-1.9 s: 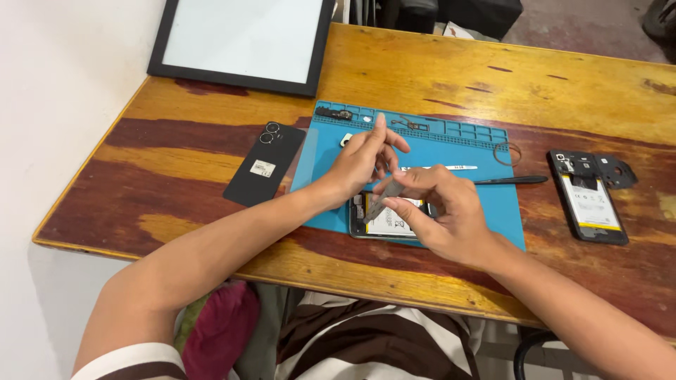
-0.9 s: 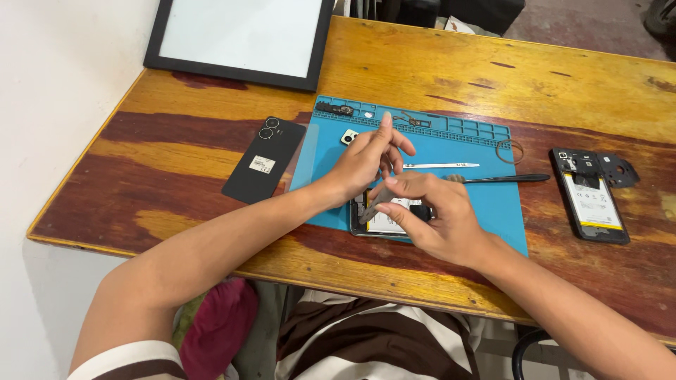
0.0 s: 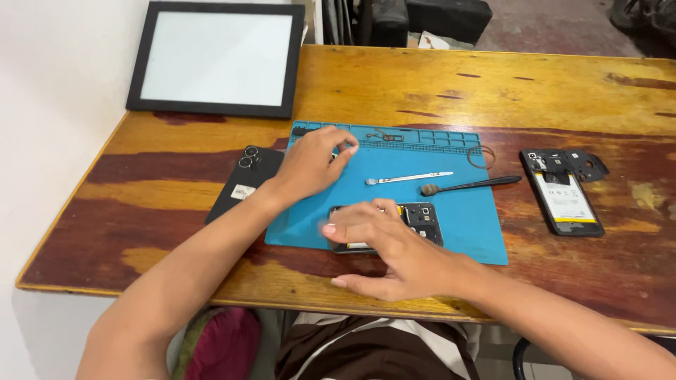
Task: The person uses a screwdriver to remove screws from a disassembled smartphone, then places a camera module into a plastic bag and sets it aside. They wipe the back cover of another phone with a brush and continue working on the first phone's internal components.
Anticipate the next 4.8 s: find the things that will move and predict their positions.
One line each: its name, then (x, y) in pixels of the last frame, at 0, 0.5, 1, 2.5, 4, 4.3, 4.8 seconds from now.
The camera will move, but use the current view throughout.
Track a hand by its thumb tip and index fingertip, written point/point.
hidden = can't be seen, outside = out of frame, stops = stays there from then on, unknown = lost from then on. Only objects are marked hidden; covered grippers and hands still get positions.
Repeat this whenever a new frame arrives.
silver precision screwdriver: (345, 224) (349, 227) (442, 136) (427, 148) (360, 193) (355, 196) (344, 201)
left hand: (354, 151)/(353, 147) (368, 159)/(364, 157) (380, 154)/(375, 158) (374, 157)/(378, 176) (338, 128)/(374, 154) stops
right hand: (339, 285)/(330, 233) (348, 246)/(347, 214) (432, 144)/(465, 115) (420, 158)/(449, 137) (359, 206)/(366, 172) (355, 213)/(358, 180) (355, 221)/(344, 186)

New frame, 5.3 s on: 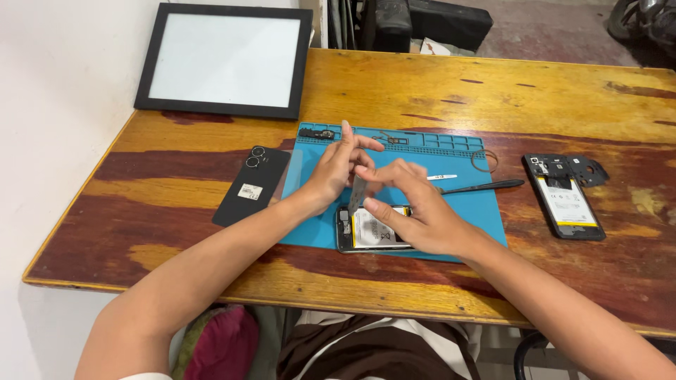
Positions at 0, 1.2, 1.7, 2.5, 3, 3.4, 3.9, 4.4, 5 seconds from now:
silver precision screwdriver: (357, 192) (356, 206) (389, 188) (457, 153) (452, 162) (447, 167) (451, 166) (454, 164) (458, 167)
opened smartphone with silver frame: (382, 229) (382, 229) (380, 232) (396, 237) stops
translucent plastic back cover: (290, 175) (290, 175) (290, 175) (290, 175) (290, 175) (290, 175) (290, 175) (299, 203) (316, 162)
black phone back cover with sticker: (251, 188) (251, 188) (251, 188) (251, 188) (251, 188) (251, 188) (256, 200) (258, 198) (250, 214)
left hand: (345, 124)/(379, 151) (347, 123)/(380, 153) (334, 253)/(347, 207) (350, 245)/(354, 213) (337, 187)/(336, 157) (296, 171)/(251, 158) (277, 177)/(244, 163) (291, 200)/(284, 153) (306, 142)/(291, 130)
right hand: (368, 208)/(357, 175) (360, 231)/(355, 198) (370, 207)/(385, 171) (460, 166)/(441, 144) (455, 174)/(434, 155) (454, 173)/(443, 151) (452, 178)/(445, 153) stops

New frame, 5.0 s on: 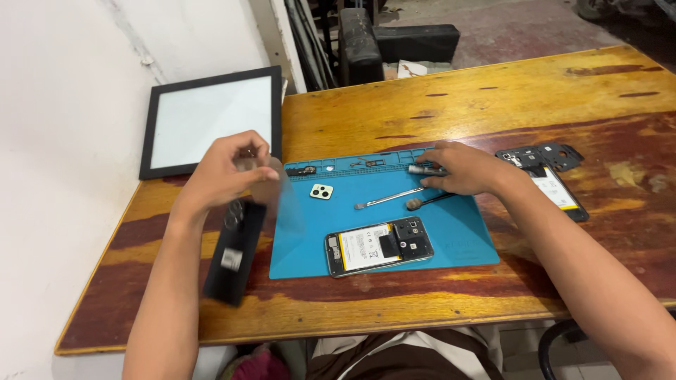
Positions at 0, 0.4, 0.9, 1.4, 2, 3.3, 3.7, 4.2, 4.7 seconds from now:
silver precision screwdriver: (425, 170) (434, 171) (453, 172) stops
translucent plastic back cover: (277, 195) (361, 200) (383, 220) (372, 199) (391, 195) (387, 220) (386, 218) (373, 217) (348, 236)
pale square camera module: (321, 192) (321, 192) (321, 192) (321, 192) (331, 182) (355, 184) (355, 183) (362, 176) (371, 205)
black phone back cover with sticker: (235, 253) (247, 246) stops
left hand: (277, 177)/(260, 169) (330, 239)/(320, 224) (337, 264)/(329, 252) (327, 201)/(314, 167) (335, 195)/(328, 170) (344, 186)/(350, 173) (341, 180)/(351, 171) (342, 174)/(356, 180) (354, 201)/(357, 210)
right hand: (423, 185)/(418, 160) (399, 226)/(369, 160) (385, 243)/(361, 169) (399, 224)/(387, 165) (403, 219)/(392, 151) (375, 183)/(371, 181) (374, 184)/(370, 181) (379, 181)/(374, 175) (391, 242)/(365, 194)

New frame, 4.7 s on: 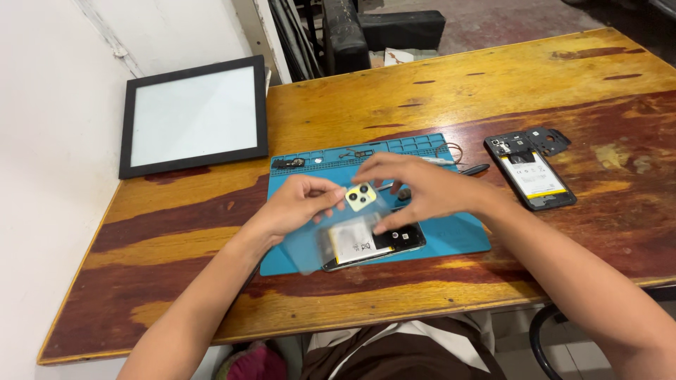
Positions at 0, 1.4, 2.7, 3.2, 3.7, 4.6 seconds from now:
translucent plastic back cover: (336, 230) (343, 221) (358, 225) (372, 227) stops
pale square camera module: (360, 196) (355, 180) (377, 188) (392, 201) (395, 211) (396, 211)
left hand: (343, 193)/(346, 202) (343, 182)/(356, 178) (361, 215)/(358, 182) (358, 269)/(361, 200) (351, 265)/(358, 208) (360, 272)/(367, 207)
right hand: (381, 234)/(355, 186) (371, 174)/(373, 194) (385, 190)/(369, 180) (397, 208)/(390, 192) (413, 221)/(397, 201) (421, 245)/(389, 205)

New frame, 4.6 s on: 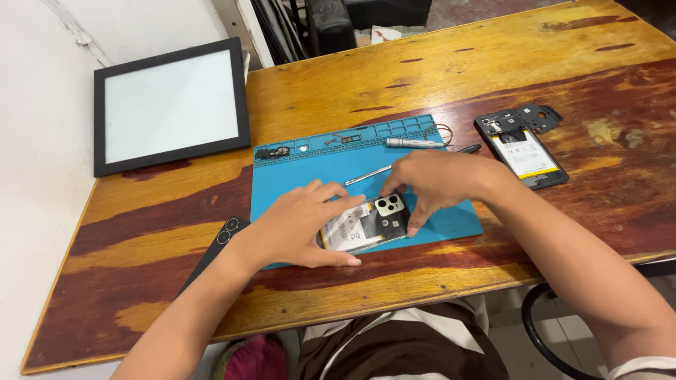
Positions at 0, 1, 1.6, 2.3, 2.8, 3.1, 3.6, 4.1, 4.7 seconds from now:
opened smartphone with silver frame: (364, 225) (362, 225) (366, 223) (379, 222) (380, 221) (368, 223) (287, 183) (227, 188) (211, 197)
translucent plastic back cover: (363, 225) (360, 224) (364, 224) (385, 222) (386, 222) (368, 225) (284, 185) (228, 187) (211, 195)
pale square camera module: (389, 205) (387, 205) (388, 204) (389, 202) (389, 202) (384, 199) (300, 157) (227, 173) (211, 173)
left hand: (354, 268)/(360, 201) (349, 264)/(358, 209) (363, 252)/(352, 210) (378, 245)/(371, 193) (379, 248)/(370, 196) (384, 257)/(367, 194) (307, 189)/(286, 157) (243, 187)/(211, 184) (242, 187)/(211, 196)
right hand: (415, 238)/(382, 198) (409, 242)/(384, 195) (408, 241)/(385, 198) (410, 239)/(384, 194) (418, 233)/(387, 196) (413, 231)/(383, 189) (386, 209)/(383, 163) (392, 216)/(384, 175) (340, 267)/(327, 230)

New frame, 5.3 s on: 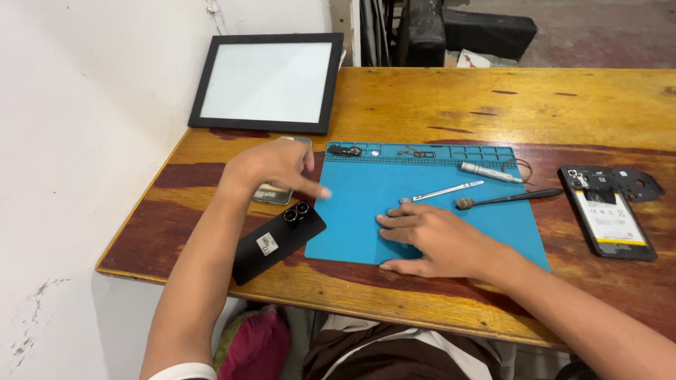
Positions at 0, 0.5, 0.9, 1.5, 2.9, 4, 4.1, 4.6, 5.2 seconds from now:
black phone back cover with sticker: (275, 242) (281, 240) (315, 204) (364, 182) (379, 177) (379, 171) (381, 173) (383, 170) (385, 166)
black cleaning brush: (509, 197) (509, 197) (497, 198) (480, 199) (453, 146) (407, 216) (410, 202) (429, 149) (423, 148)
left hand: (322, 201)/(300, 171) (309, 236)/(301, 206) (346, 166)/(330, 175) (374, 148)/(369, 151) (353, 135)/(406, 157) (360, 130)/(408, 159) (362, 131)/(408, 159) (363, 129)/(409, 156) (365, 126)/(408, 157)
right hand: (388, 273)/(387, 234) (392, 264)/(387, 231) (454, 210)/(459, 195) (485, 197)/(488, 195) (464, 153)/(452, 137) (434, 224)/(398, 215) (431, 210)/(397, 200) (442, 167)/(426, 138) (448, 170)/(421, 143)

